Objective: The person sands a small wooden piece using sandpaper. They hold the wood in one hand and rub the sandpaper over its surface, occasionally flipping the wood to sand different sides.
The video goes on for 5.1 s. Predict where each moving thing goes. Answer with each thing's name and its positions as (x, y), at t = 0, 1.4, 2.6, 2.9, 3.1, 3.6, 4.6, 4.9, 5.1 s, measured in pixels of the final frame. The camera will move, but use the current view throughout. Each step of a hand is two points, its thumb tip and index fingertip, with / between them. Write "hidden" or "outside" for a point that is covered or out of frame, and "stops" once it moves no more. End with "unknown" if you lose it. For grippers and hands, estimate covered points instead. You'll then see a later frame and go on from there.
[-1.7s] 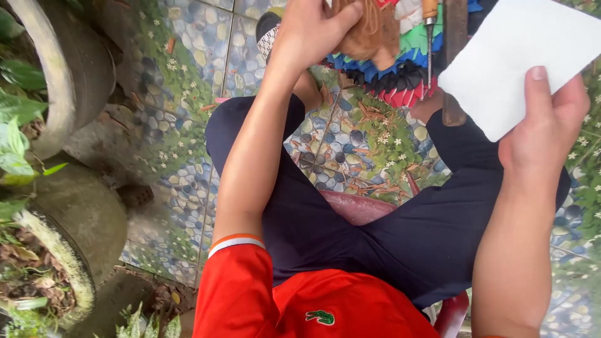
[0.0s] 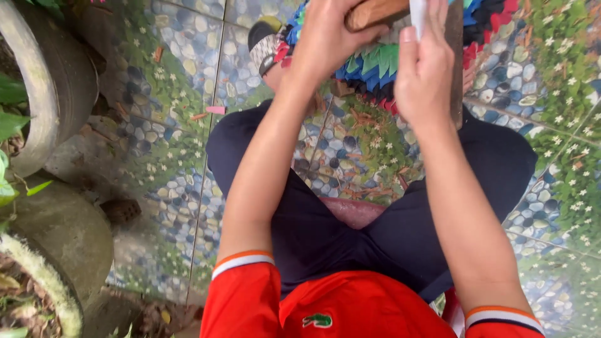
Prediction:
carved brown wooden piece: hidden (384, 10) (368, 27) (364, 30) (368, 28) (379, 20) (380, 14) (387, 14) (369, 12)
blue and white sandpaper sheet: (418, 14) outside (398, 12) outside outside outside (422, 6) (435, 5) outside
right hand: (396, 33)/outside (387, 24)/outside (374, 55)/(369, 18) (377, 35)/outside (390, 27)/outside (434, 21)/outside (410, 36)/(404, 76) (410, 31)/(397, 69) (390, 13)/(386, 36)

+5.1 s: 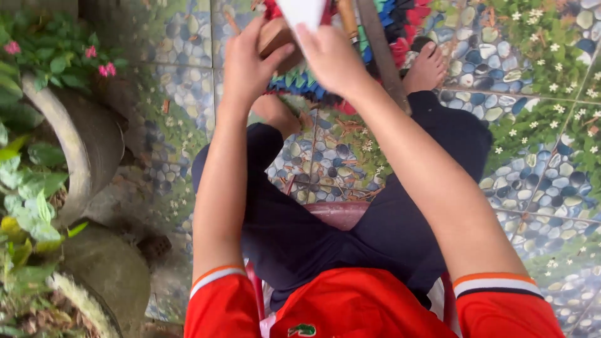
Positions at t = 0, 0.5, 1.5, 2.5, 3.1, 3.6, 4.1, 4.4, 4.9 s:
carved brown wooden piece: (277, 39) hidden hidden hidden hidden hidden (279, 39) (272, 31) (283, 20)
blue and white sandpaper sheet: (302, 11) (235, 59) (243, 41) hidden hidden (260, 40) (286, 19) (313, 5) (305, 48)
left hand: (277, 58)/(260, 45) (246, 82)/(225, 89) (251, 67)/(232, 76) (293, 52)/(286, 50) (293, 51)/(287, 50) (290, 50)/(282, 40) (282, 49)/(274, 22) (285, 41)/(273, 18) (288, 39)/(281, 15)
right hand: (280, 38)/(288, 55) (242, 82)/(228, 61) (257, 69)/(241, 35) unknown

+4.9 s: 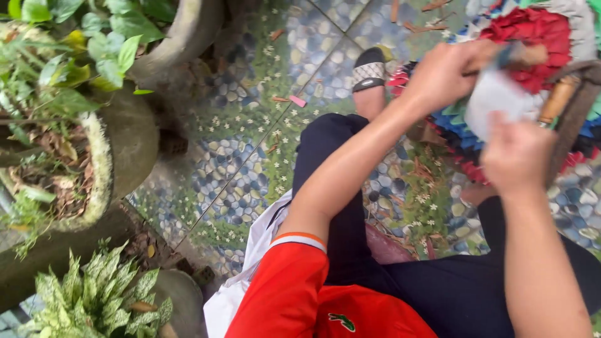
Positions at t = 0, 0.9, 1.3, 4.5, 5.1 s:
carved brown wooden piece: (507, 56) (507, 72) (496, 71) (525, 61) (504, 61)
blue and white sandpaper sheet: (500, 96) (554, 52) (538, 72) (553, 45) (577, 61)
right hand: (542, 108)/(535, 129) (515, 97)/(513, 130) (533, 87)/(531, 93) (525, 105)/(539, 70) (530, 101)/(530, 66)

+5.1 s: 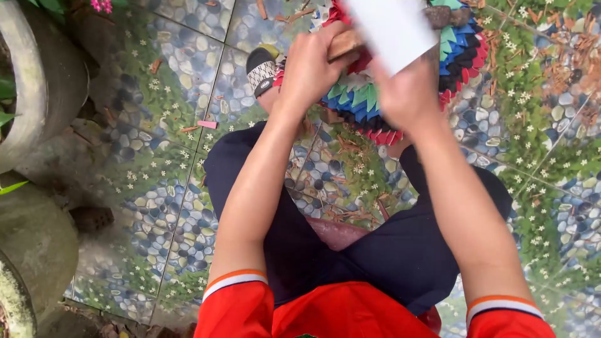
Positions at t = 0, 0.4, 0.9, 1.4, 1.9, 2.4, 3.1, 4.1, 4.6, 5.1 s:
blue and white sandpaper sheet: (393, 28) (337, 45) (357, 28) (372, 12) (380, 8) (383, 6) (386, 15) (381, 16) (394, 23) (403, 23)
left hand: (345, 55)/(344, 37) (328, 60)/(315, 64) (351, 55)/(338, 50) (348, 56)/(354, 39) (349, 58)/(358, 41) (352, 57)/(357, 37) (351, 55)/(356, 33) (348, 54)/(347, 32) (348, 59)/(353, 35) (350, 57)/(353, 38)
right hand: (377, 73)/(360, 45) (374, 73)/(346, 43) (368, 60)/(366, 31) (377, 64)/(365, 45) (380, 53)/(375, 20) (384, 55)/(372, 20) (390, 55)/(384, 48) (404, 56)/(388, 14) (394, 51)/(375, 16) (388, 60)/(376, 25)

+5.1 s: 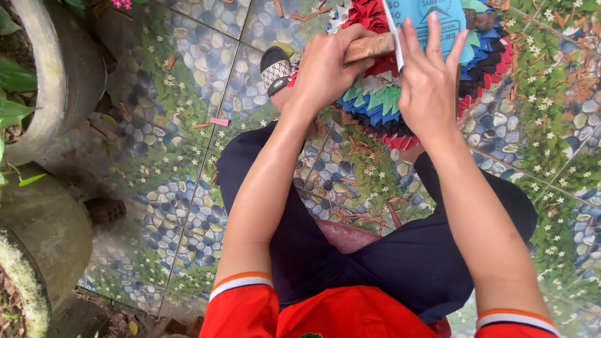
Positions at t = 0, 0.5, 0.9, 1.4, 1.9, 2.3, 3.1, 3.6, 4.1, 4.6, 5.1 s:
carved brown wooden piece: (370, 47) (366, 46) (373, 44) (372, 44) (361, 37) (361, 37) (362, 47) (357, 47) (365, 48) (346, 54) (354, 50)
blue and white sandpaper sheet: (425, 26) (416, 26) (422, 26) (412, 18) (423, 36) (469, 31) (406, 21) (376, 17) (441, 29) (390, 41) (398, 25)
left hand: (369, 60)/(373, 41) (368, 57)/(370, 35) (368, 58)/(373, 38) (366, 54)/(365, 35) (361, 53)/(357, 33) (358, 56)/(350, 40) (364, 64)/(358, 50) (359, 66)/(362, 47) (363, 60)/(356, 48) (363, 65)/(361, 52) (361, 70)/(364, 52)
right hand: (408, 64)/(397, 28) (416, 65)/(389, 29) (400, 66)/(394, 21) (405, 48)/(401, 53) (435, 46)/(420, 55) (497, 33)/(489, 14) (383, 64)/(376, 43) (378, 59)/(383, 24) (407, 60)/(401, 31) (389, 71)/(381, 41) (387, 72)/(378, 50)

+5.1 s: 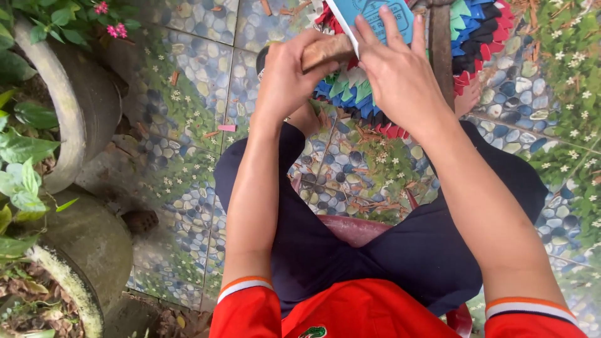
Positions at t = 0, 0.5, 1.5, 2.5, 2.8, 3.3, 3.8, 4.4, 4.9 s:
carved brown wooden piece: (328, 52) (322, 47) (337, 58) (340, 55) (332, 61) (309, 39) (318, 57) (307, 64) (330, 41)
blue and white sandpaper sheet: (371, 19) (368, 25) (392, 14) (391, 18) (384, 24) (361, 42) (388, 33) (397, 17) (398, 44)
left hand: (339, 70)/(338, 53) (334, 66)/(328, 53) (346, 76)/(341, 53) (333, 56)/(330, 26) (337, 61)/(331, 30) (302, 37)/(295, 12) (284, 23)/(312, 36) (247, 20)/(276, 49) (258, 41)/outside
right hand: (367, 69)/(355, 47) (372, 68)/(357, 52) (390, 67)/(386, 74) (387, 76)/(388, 103) (380, 68)/(386, 95) (366, 100)/(369, 116) (375, 83)/(370, 74) (385, 64)/(379, 49) (380, 72)/(395, 29)

